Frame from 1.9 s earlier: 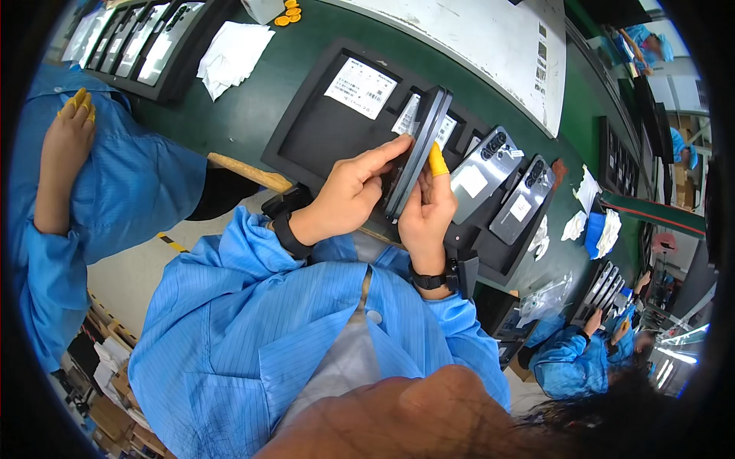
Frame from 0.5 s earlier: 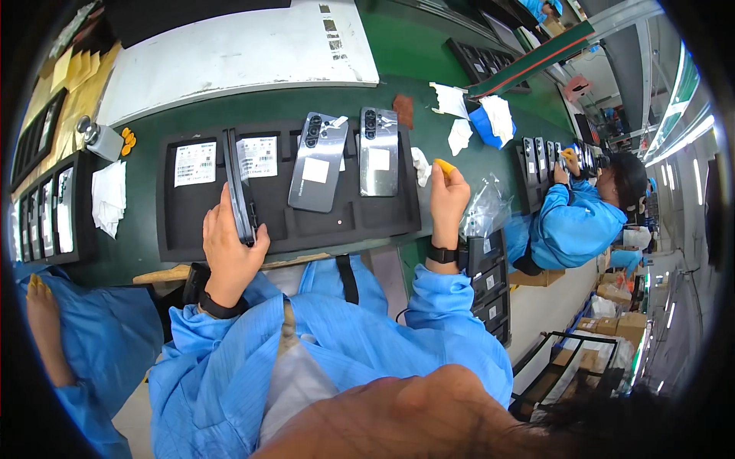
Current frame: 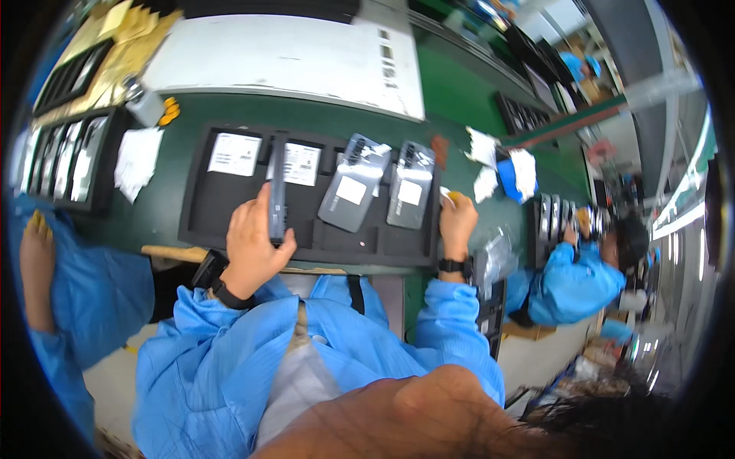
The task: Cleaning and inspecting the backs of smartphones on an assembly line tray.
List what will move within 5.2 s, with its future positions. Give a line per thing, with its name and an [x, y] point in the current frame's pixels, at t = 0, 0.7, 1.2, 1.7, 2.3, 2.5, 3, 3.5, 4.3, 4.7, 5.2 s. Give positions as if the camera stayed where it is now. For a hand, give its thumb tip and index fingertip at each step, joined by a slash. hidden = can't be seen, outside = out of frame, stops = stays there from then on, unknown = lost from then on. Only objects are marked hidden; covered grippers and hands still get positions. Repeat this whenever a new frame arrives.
grey smartphone: [274, 189] [297, 209] hidden hidden [305, 186] [307, 184] [297, 195] [303, 172] [296, 190] [297, 187] [294, 184]
grey smartphone: [281, 189] [304, 208] hidden hidden [312, 186] [314, 183] [304, 195] [310, 172] [303, 190] [305, 188] [301, 183]
white cleaning cloth: [446, 195] [252, 166] [138, 79] [138, 84] [211, 102] [273, 185] [280, 158] [269, 210] [274, 180] [309, 131] [309, 137]
left hand: [285, 230]/[264, 183] [305, 236]/[283, 188] [318, 232]/[299, 200] [321, 229]/[306, 208] [309, 239]/[286, 192] [306, 239]/[288, 193] [296, 231]/[283, 198] [294, 235]/[282, 202] [293, 233]/[281, 201] [294, 230]/[283, 199] [298, 228]/[278, 182]
right hand: [449, 199]/[452, 194] [285, 168]/[276, 155] [152, 74]/[152, 71] [151, 79]/[152, 75] [239, 91]/[239, 83] [309, 188]/[304, 177] [307, 178]/[305, 172] [293, 209]/[299, 210] [295, 197]/[299, 195] [310, 126]/[305, 128] [307, 130]/[305, 133]

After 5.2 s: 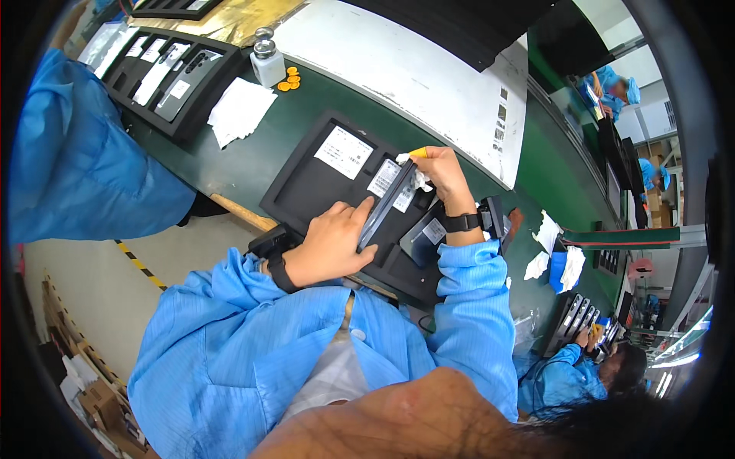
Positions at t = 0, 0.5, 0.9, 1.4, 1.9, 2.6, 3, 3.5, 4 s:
grey smartphone: [384, 204] [401, 185] [395, 210] [388, 221] [376, 211] [386, 244] [384, 228] [378, 226] [345, 227]
grey smartphone: [390, 207] [404, 187] [396, 210] [391, 222] [378, 213] [395, 250] [391, 229] [387, 225] [400, 231]
white cleaning cloth: [413, 169] [421, 173] [434, 195] [434, 201] [452, 219] [503, 254] [523, 269] stops
left hand: [371, 245]/[369, 197] [394, 206]/[380, 193] [380, 227]/[371, 212] [376, 236]/[367, 220] [370, 231]/[357, 220] [367, 252]/[367, 229] [370, 239]/[364, 218] [371, 248]/[384, 196] [346, 216]/[365, 176]
right hand: [408, 157]/[405, 159] [417, 159]/[411, 156] [437, 184]/[434, 177] [433, 197]/[433, 195] [463, 217]/[464, 212] [507, 257]/[514, 251] [446, 248]/[451, 237] [352, 242]/[418, 193] [372, 244]/[432, 202]

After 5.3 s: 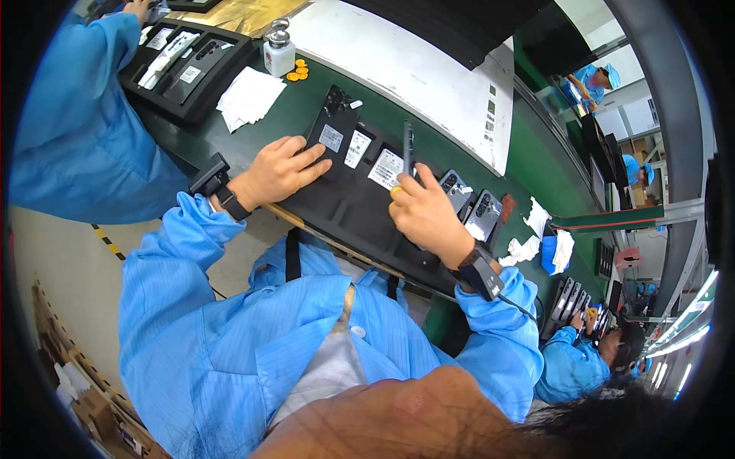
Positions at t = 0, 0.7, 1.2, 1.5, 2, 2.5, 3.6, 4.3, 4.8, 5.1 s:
grey smartphone: [333, 131] [341, 139] [350, 141] stops
grey smartphone: [409, 155] [399, 178] stops
white cleaning cloth: [520, 249] [520, 249] [520, 249] [520, 249] [520, 249] [520, 249] [477, 199] [480, 216] [475, 195] [475, 195]
left hand: [310, 170]/[327, 161] [340, 156]/[338, 116] [372, 192]/[383, 147] [386, 186]/[400, 148] [402, 275]/[413, 262] [401, 275]/[407, 264] [428, 303]/[454, 273] stops
right hand: [397, 214]/[400, 211] [427, 210]/[433, 192] [473, 264]/[485, 255] [461, 260]/[472, 251] [499, 280]/[506, 277] [509, 273]/[515, 270] [479, 206]/[482, 203] [476, 224]/[479, 217] [476, 203]/[480, 207] [477, 205]/[478, 201]

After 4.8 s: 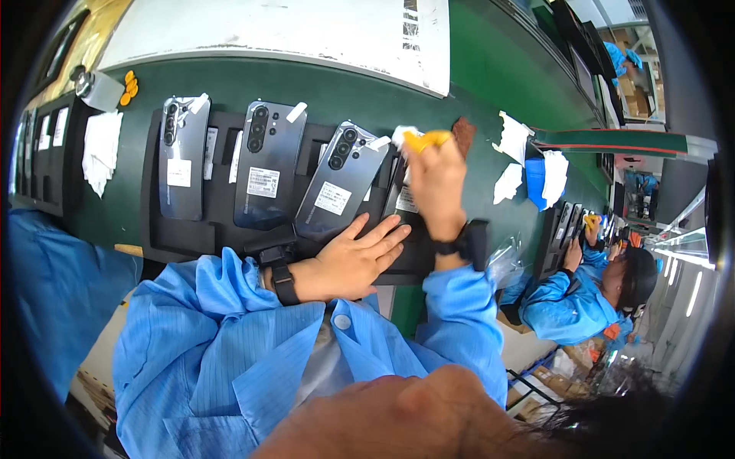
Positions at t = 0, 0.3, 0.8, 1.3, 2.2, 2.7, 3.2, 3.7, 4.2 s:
white cleaning cloth: [404, 138] [404, 136] [406, 169] [413, 144] [420, 164] [410, 163] [415, 153] [440, 148] [350, 135]
right hand: [408, 148]/[417, 151] [411, 149]/[412, 144] [405, 178]/[411, 167] [418, 155]/[423, 152] [423, 172]/[425, 169] [415, 167]/[421, 167] [421, 160]/[425, 160] [444, 150]/[446, 148] [362, 161]/[362, 145]

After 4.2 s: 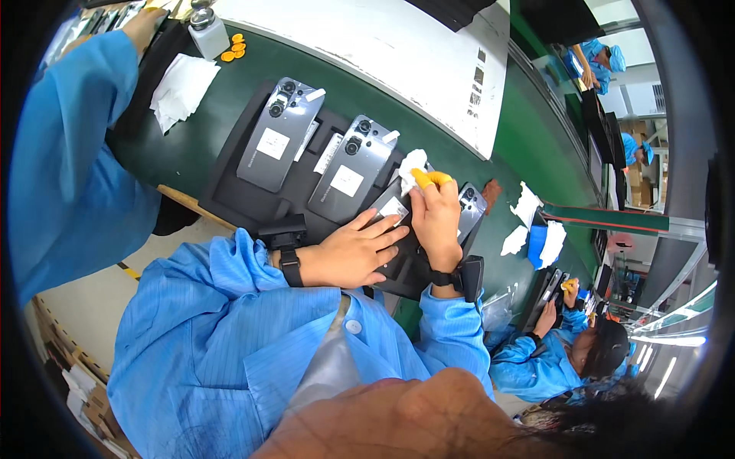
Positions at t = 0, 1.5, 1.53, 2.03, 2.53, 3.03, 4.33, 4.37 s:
white cleaning cloth: [412, 168] [402, 164] [403, 165] [398, 161] [400, 167] [405, 156] [423, 164] [414, 169]
right hand: [414, 190]/[417, 178] [409, 167]/[415, 168] [410, 169]/[416, 170] [408, 168]/[412, 171] [409, 175]/[413, 177] [414, 166]/[420, 168] [416, 175]/[422, 175] [410, 182]/[416, 181]

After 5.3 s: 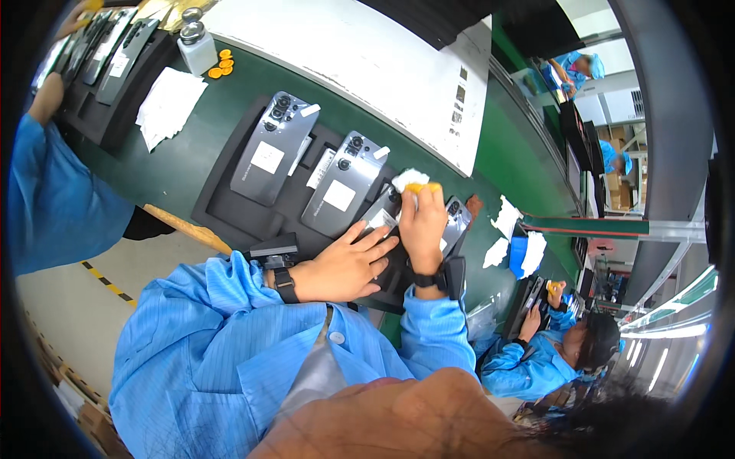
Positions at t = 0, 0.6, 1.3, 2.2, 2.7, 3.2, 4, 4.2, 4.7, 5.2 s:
white cleaning cloth: [409, 180] [397, 184] [407, 178] [409, 174] [414, 183] [395, 196] [407, 188] [403, 193] [403, 180] [395, 188]
right hand: [408, 193]/[411, 192] [399, 196]/[402, 197] [406, 193]/[408, 189] [415, 177]/[418, 173] [417, 190]/[421, 188] [393, 204]/[397, 202] [409, 192]/[411, 191] [404, 198]/[406, 197] [403, 185]/[408, 189] [396, 191]/[401, 194]

